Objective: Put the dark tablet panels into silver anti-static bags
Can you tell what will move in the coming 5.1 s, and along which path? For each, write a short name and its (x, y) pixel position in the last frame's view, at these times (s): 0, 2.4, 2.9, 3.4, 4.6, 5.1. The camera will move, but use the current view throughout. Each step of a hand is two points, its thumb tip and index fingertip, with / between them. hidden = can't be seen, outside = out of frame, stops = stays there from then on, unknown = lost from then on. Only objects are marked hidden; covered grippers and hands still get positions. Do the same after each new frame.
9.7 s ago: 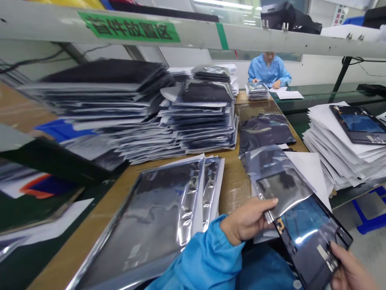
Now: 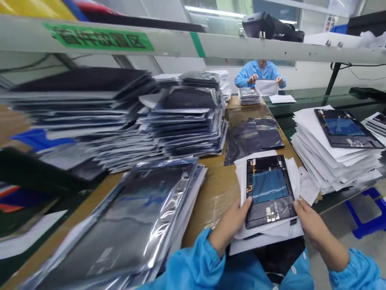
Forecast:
dark tablet panel: (269, 189) (309, 183) (325, 211) (281, 215) (218, 199) (248, 200)
silver anti-static bag: (244, 143) hidden (247, 162) (245, 171) (222, 199) (249, 200)
right hand: (296, 202)/(294, 202) (346, 228)/(330, 209) (345, 248)/(346, 233) (289, 230)/(294, 226) (229, 215)/(231, 223) unknown

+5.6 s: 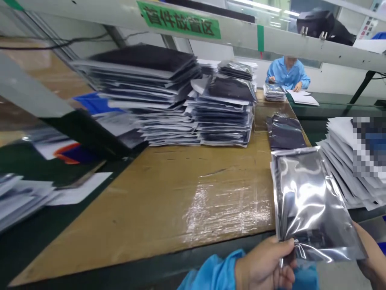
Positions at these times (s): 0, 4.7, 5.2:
dark tablet panel: (309, 205) (203, 186) (203, 186)
silver anti-static bag: (311, 205) (203, 185) (203, 185)
dark tablet panel: hidden (314, 224) (306, 187)
silver anti-static bag: hidden (282, 164) (310, 184)
left hand: (293, 238)/(296, 249) (282, 191)/(284, 191) unknown
right hand: (336, 224)/(335, 217) (333, 239)/(321, 235) (302, 204)/(296, 204)

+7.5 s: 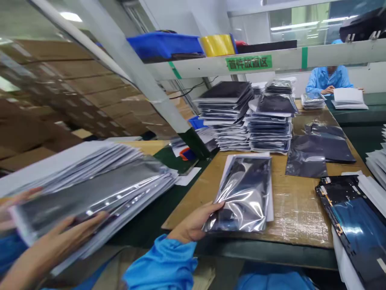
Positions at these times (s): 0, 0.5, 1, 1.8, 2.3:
dark tablet panel: (244, 192) (258, 172) stops
silver anti-static bag: (243, 195) (262, 171) stops
dark tablet panel: (357, 230) (358, 221) (363, 221) (376, 250) outside
silver anti-static bag: (306, 156) (306, 156) (303, 162) (306, 173) (317, 180)
white separator sheet: (253, 192) (230, 171) stops
left hand: (228, 207)/(225, 208) (285, 165)/(281, 168) (289, 168)/(287, 169) (301, 167)/(302, 171) (330, 200)/(332, 203)

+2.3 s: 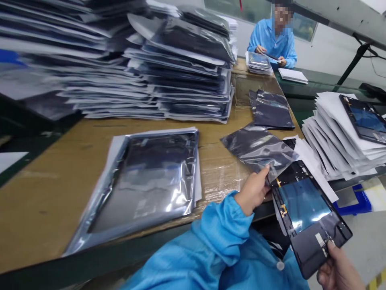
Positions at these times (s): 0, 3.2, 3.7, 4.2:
dark tablet panel: (306, 213) (288, 179) (286, 170) (284, 187)
silver anti-static bag: (259, 149) (287, 181) (285, 172) (283, 192)
white separator sheet: (314, 169) (268, 163) (264, 155) (263, 165)
right hand: (323, 241)/(321, 246) (306, 169)/(307, 167) (305, 166)/(305, 166) (306, 169)/(297, 172)

